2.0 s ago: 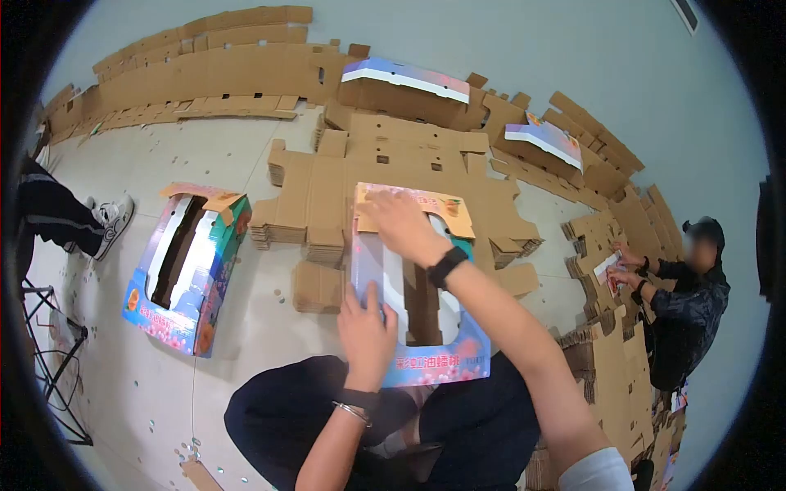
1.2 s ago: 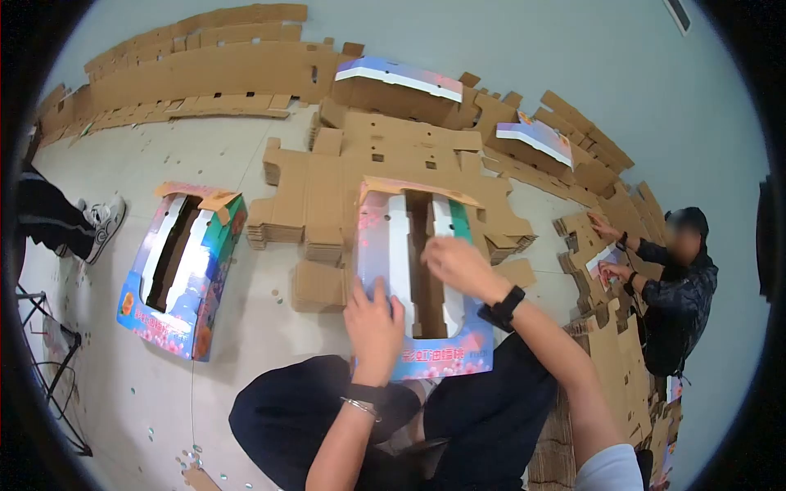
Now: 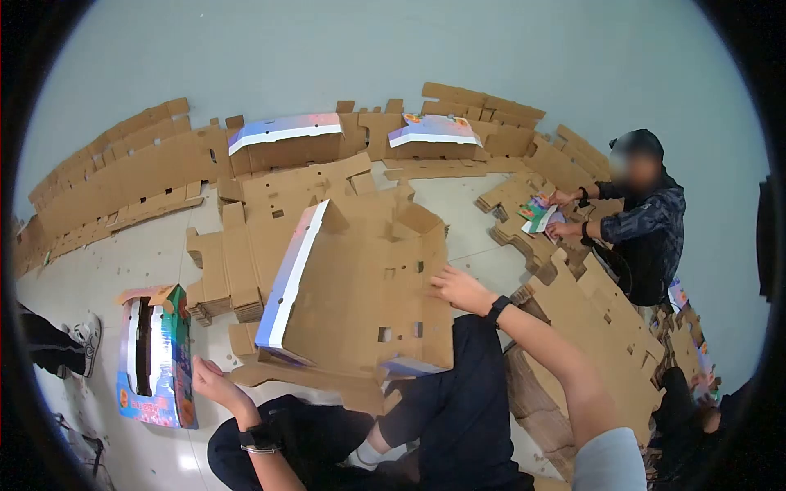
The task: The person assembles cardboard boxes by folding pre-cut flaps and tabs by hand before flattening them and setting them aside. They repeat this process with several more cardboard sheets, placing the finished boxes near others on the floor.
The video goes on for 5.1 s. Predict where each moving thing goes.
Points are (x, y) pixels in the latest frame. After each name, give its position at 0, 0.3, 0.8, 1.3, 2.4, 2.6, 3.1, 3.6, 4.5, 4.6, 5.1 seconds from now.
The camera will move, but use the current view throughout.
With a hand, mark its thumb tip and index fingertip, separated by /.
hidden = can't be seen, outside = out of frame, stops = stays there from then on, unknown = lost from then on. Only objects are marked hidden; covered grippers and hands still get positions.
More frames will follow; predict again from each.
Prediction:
colorful printed cardboard fruit box: (359, 292) (368, 294) (411, 306) (408, 315) (324, 155) (341, 118) (331, 254) (325, 252) (319, 249) stops
left hand: (191, 356)/(212, 373) (184, 355)/(206, 364) (270, 364)/(272, 352) (311, 420)/(334, 377) (228, 413)/(227, 394) (243, 428)/(240, 412) (242, 428)/(238, 412) (240, 420)/(238, 408) (213, 416)/(212, 415) (185, 409)/(182, 406) (185, 405)/(154, 383)
right hand: (445, 299)/(433, 292) (469, 287)/(452, 279) (530, 307)/(512, 294) (523, 315)/(509, 294) (495, 74)/(493, 69) (493, 104)/(483, 82) (340, 325)/(325, 314) (334, 310)/(319, 297) (331, 339)/(311, 322) (323, 337)/(310, 323) (315, 330)/(315, 328)

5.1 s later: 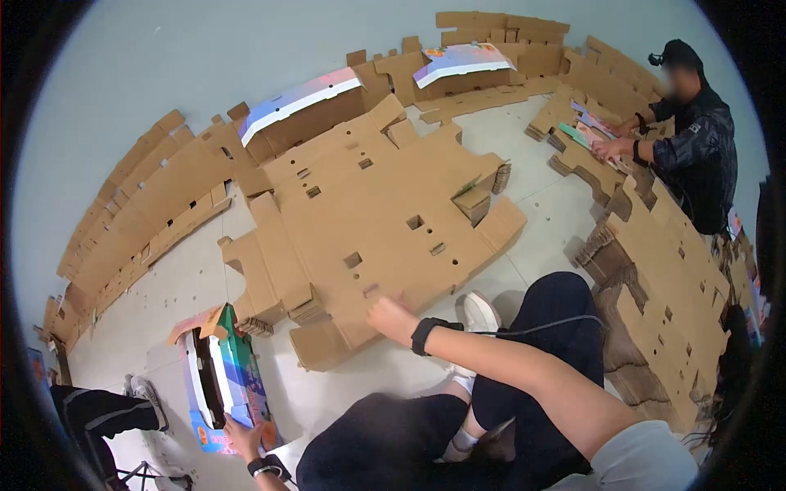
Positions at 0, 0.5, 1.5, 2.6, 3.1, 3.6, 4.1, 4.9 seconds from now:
colorful printed cardboard fruit box: (226, 383) (244, 412) (233, 303) (419, 298) (416, 298) (425, 297) (420, 304) (405, 313)
left hand: (264, 424)/(228, 411) (284, 453)/(256, 447) (326, 449)/(256, 438) (452, 372)/(450, 358) (451, 380)/(449, 366) (380, 357)/(368, 336) (366, 339)/(359, 340) (351, 361)/(348, 374)
right hand: (388, 316)/(387, 314) (392, 331)/(390, 327) (476, 317)/(460, 268) (459, 323)/(467, 320) (460, 346)/(473, 340) (465, 333)/(481, 327) (481, 339)/(483, 326) (473, 339)/(476, 328)

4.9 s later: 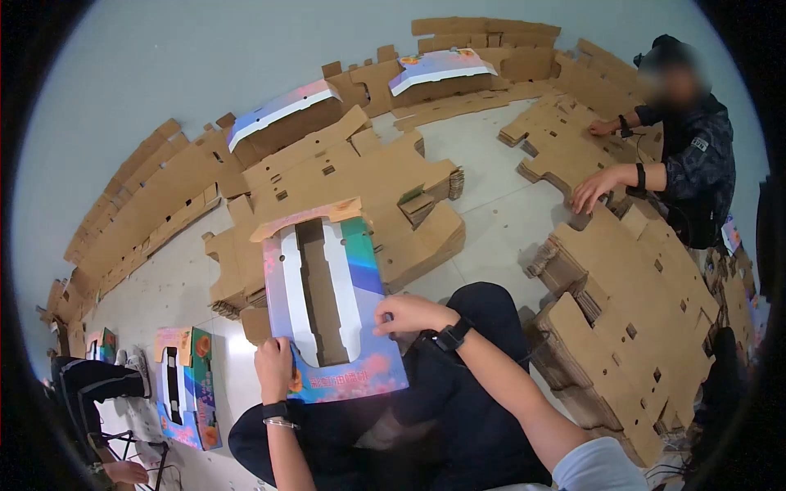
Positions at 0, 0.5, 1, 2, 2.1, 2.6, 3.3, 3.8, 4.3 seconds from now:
left hand: (279, 339)/(279, 351) (277, 343)/(275, 355) (275, 343)/(275, 356) (274, 368)/(275, 368) (269, 369)/(271, 367) (265, 394)/(252, 373) (386, 429)/(380, 421) (432, 452)/(413, 439) (341, 464)/(338, 445)
right hand: (376, 333)/(385, 324) (378, 332)/(390, 332) (372, 321)/(386, 303) (380, 333)/(390, 309) (382, 346)/(389, 312) (391, 376)/(381, 359) (392, 427)/(391, 420) (392, 310)/(379, 304) (417, 285)/(425, 286)

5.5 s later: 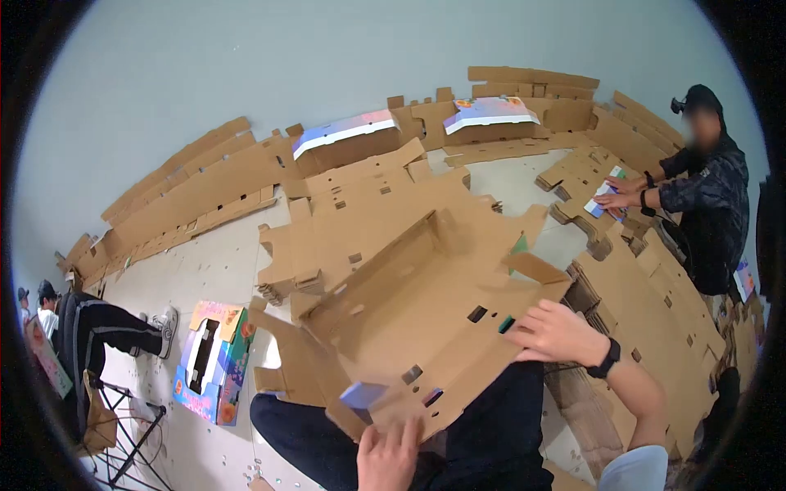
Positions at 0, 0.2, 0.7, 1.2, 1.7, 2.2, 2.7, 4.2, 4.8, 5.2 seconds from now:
colorful printed cardboard fruit box: (411, 319) (406, 328) (387, 334) (392, 268) (371, 198) (359, 190) (374, 236) stops
left hand: (411, 442)/(412, 418) (388, 455)/(392, 437) (258, 404)/(256, 379) (285, 385)/(280, 363) (218, 210)/(223, 186) (302, 292)/(306, 267) (328, 326)/(317, 295) unknown
right hand: (520, 358)/(512, 336) (516, 382)/(507, 364) (546, 261)/(513, 246) (548, 281)/(526, 266) (485, 117)/(458, 105) (455, 235)/(437, 227) (451, 285)/(428, 254) outside/(392, 476) outside/(411, 475) outside/(408, 463)

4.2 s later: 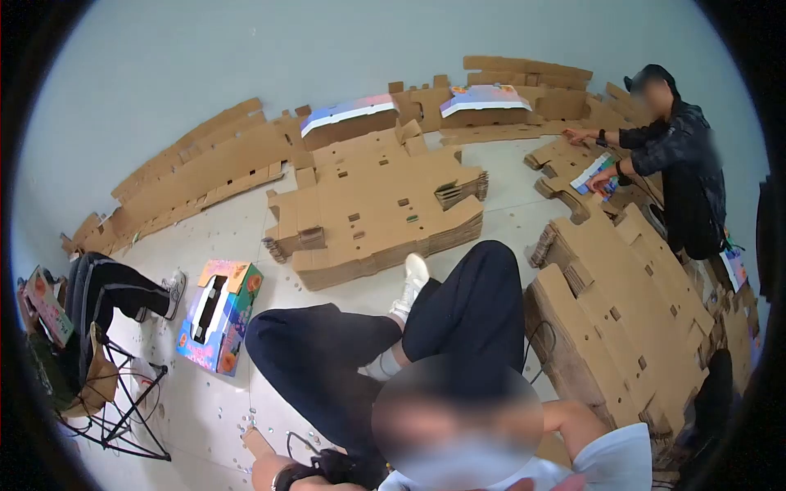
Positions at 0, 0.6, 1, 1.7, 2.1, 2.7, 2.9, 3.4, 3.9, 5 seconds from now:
colorful printed cardboard fruit box: (219, 315) (220, 313) (221, 312) (221, 322) (237, 343) (231, 354) (212, 349) (199, 283) (359, 209) (401, 243)
left hand: outside (308, 322)/(305, 246) (219, 323)/(198, 310) (231, 356)/(207, 336) (257, 371)/(224, 357) (255, 393)/(230, 390) (251, 392)/(208, 381) (230, 344)/(183, 321) (364, 253)/(346, 229) (373, 302)/(370, 256)
right hand: (400, 436)/(375, 405) (424, 443)/(393, 403) (418, 431)/(392, 401) (420, 417)/(407, 409) (430, 417)/(423, 404) (453, 346)/(442, 335) (521, 251)/(513, 253) (476, 207)/(470, 212) (415, 180)/(413, 172) (388, 293)/(384, 284)

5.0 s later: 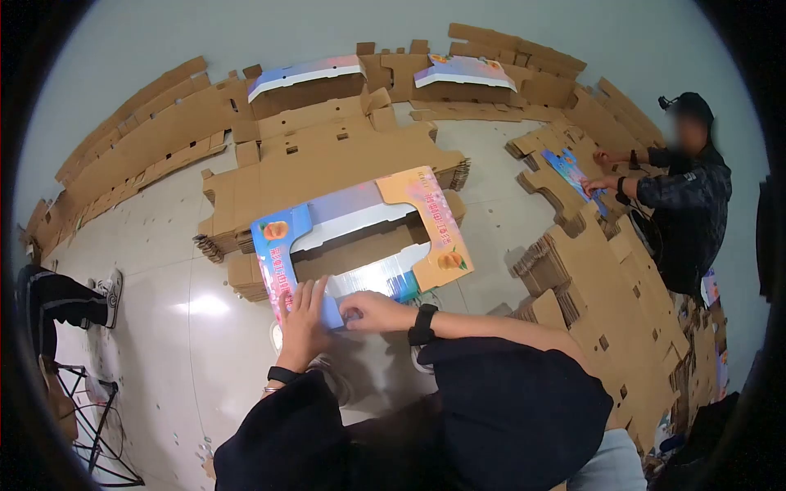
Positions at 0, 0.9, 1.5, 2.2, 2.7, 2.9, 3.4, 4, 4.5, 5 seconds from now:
right hand: (349, 328)/(342, 314) (412, 288)/(404, 281) (427, 291)/(426, 282) (381, 197)/(377, 171) (383, 178)/(383, 174) (384, 174)/(386, 176) (379, 166)/(386, 162) (310, 222)/(304, 200) (298, 205)/(307, 200) (299, 230)/(291, 198)

